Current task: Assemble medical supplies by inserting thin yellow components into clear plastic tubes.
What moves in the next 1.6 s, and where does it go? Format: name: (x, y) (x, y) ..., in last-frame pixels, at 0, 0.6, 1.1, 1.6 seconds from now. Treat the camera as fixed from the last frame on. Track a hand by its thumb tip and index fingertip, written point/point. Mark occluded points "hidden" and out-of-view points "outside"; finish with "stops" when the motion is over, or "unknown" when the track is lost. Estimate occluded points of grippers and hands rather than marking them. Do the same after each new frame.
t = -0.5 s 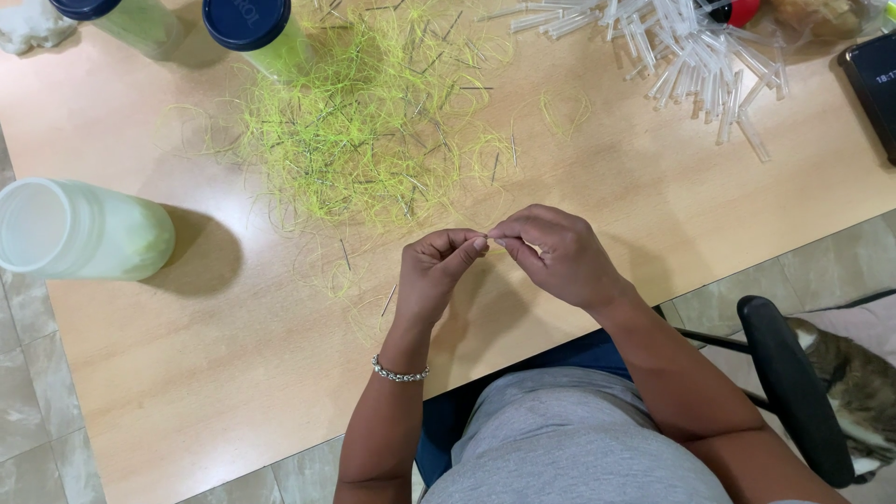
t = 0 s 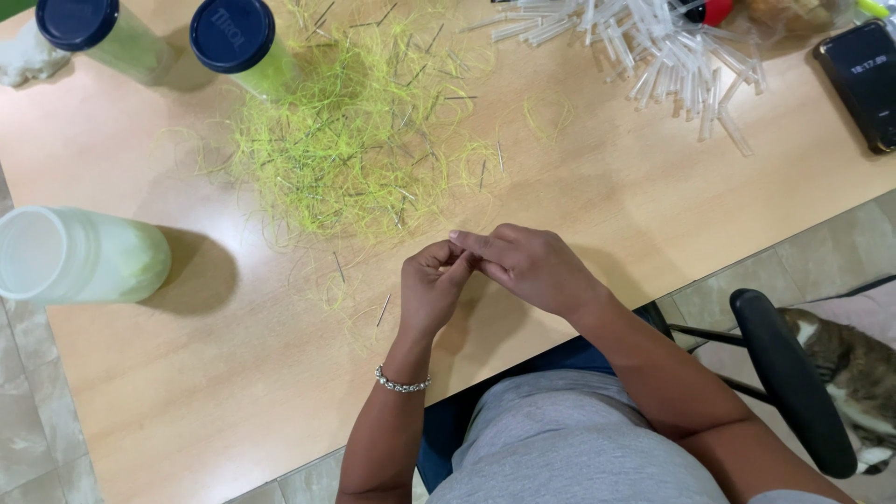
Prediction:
thin yellow thread with needle: (463, 249) (476, 254) (496, 147) (568, 75)
left hand: (475, 256)/(476, 260) (479, 254)/(478, 258) (487, 147)/(488, 153) (508, 74)/(505, 70)
right hand: (476, 264)/(456, 238) (485, 254)/(492, 251) (501, 134)/(508, 135) (566, 67)/(565, 69)

